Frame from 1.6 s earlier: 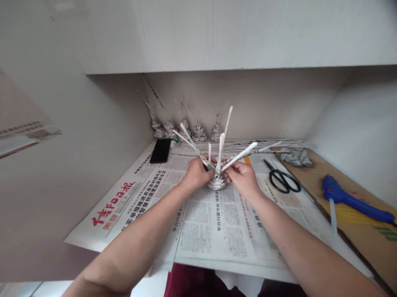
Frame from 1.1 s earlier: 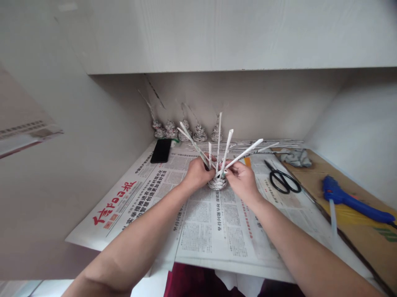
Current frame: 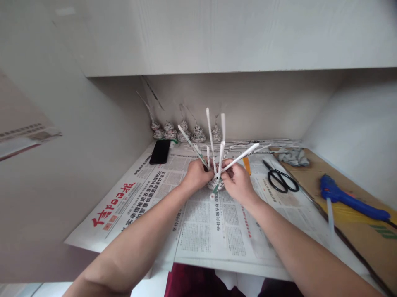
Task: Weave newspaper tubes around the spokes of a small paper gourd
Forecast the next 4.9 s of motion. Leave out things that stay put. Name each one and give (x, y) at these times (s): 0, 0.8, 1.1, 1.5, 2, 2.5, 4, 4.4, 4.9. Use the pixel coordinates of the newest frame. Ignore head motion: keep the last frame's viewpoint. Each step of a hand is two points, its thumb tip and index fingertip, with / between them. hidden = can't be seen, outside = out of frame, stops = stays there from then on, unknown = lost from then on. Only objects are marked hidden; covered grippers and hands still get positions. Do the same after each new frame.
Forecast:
small woven newspaper gourd with long spokes: (216, 182) (218, 183) (217, 184) (218, 184) (221, 187) (220, 187) (220, 187) stops
left hand: (214, 171)/(216, 169) (215, 173)/(217, 174) (215, 173)/(217, 174) (215, 174)/(220, 175) (219, 178)/(225, 183) (219, 177)/(226, 179) (219, 177)/(220, 178) (221, 177)/(221, 179) (218, 177)/(220, 174)
right hand: (221, 170)/(220, 168) (253, 145)/(242, 157) (256, 144)/(243, 156) (220, 168)/(222, 169) (221, 167)/(224, 169) (221, 167)/(222, 170) stops

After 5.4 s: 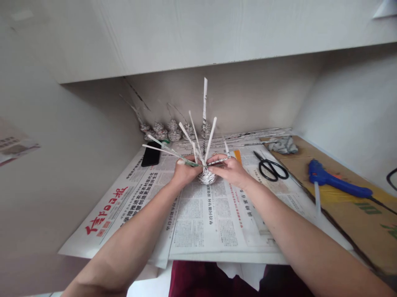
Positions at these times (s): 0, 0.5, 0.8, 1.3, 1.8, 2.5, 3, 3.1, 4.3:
right hand: (210, 167)/(208, 164) (212, 165)/(214, 167) (215, 166)/(221, 175) (224, 155)/(227, 153) (223, 159)/(221, 162) (211, 158)/(212, 165) (213, 160)/(216, 163) (213, 160)/(216, 163) (208, 169)/(210, 166)

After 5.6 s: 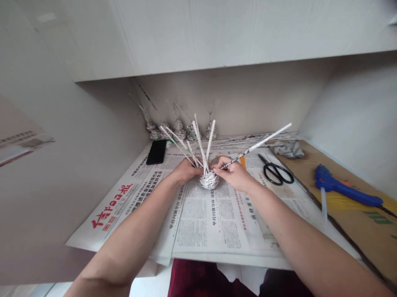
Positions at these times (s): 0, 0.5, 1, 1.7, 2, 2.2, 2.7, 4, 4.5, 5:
left hand: (210, 173)/(206, 169) (212, 171)/(210, 165) (207, 166)/(206, 165) (206, 166)/(208, 167) (206, 167)/(208, 167) (205, 166)/(207, 166) (208, 166)/(210, 163) (206, 175)/(209, 170) (212, 174)/(210, 169) (216, 173)/(212, 168)

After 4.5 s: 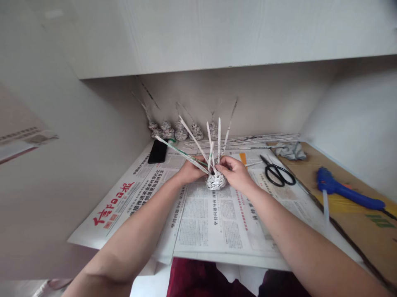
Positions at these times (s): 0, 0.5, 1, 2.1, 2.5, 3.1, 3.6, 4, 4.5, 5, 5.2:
left hand: (214, 174)/(212, 169) (218, 173)/(214, 168) (219, 175)/(218, 170) (212, 175)/(219, 177) (213, 175)/(218, 175) (219, 175)/(215, 167) (217, 174)/(212, 163) (215, 173)/(213, 170) (215, 172)/(214, 168) (213, 166)/(210, 163) (216, 167)/(212, 165)
right hand: (216, 166)/(220, 167) (217, 164)/(219, 167) (216, 164)/(220, 166) (217, 170)/(222, 169) (221, 168)/(219, 170) (218, 169)/(215, 168) (221, 174)/(213, 167) (216, 169)/(216, 167) (218, 164)/(221, 167) (224, 156)/(220, 162) (219, 158)/(216, 164)

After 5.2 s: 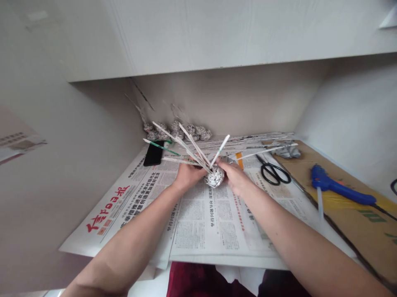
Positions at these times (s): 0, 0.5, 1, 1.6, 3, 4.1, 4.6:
left hand: (211, 168)/(208, 166) (217, 173)/(211, 171) (212, 169)/(207, 167) (210, 169)/(207, 165) (213, 173)/(209, 163) (214, 169)/(212, 166) (217, 173)/(212, 169)
right hand: (215, 158)/(213, 164) (212, 165)/(214, 167) (212, 165)/(213, 166) (214, 160)/(216, 164) (206, 171)/(207, 170) (215, 164)/(217, 169) (214, 164)/(216, 165)

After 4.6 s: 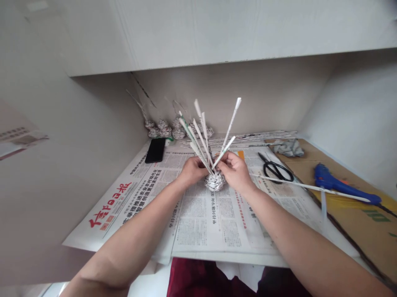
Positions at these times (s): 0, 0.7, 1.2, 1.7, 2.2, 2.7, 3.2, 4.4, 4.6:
left hand: (220, 171)/(215, 167) (218, 171)/(218, 170) (216, 172)/(219, 173) (217, 175)/(220, 176) (219, 172)/(220, 172) (216, 171)/(219, 168) (218, 171)/(218, 162) (212, 169)/(213, 167) unknown

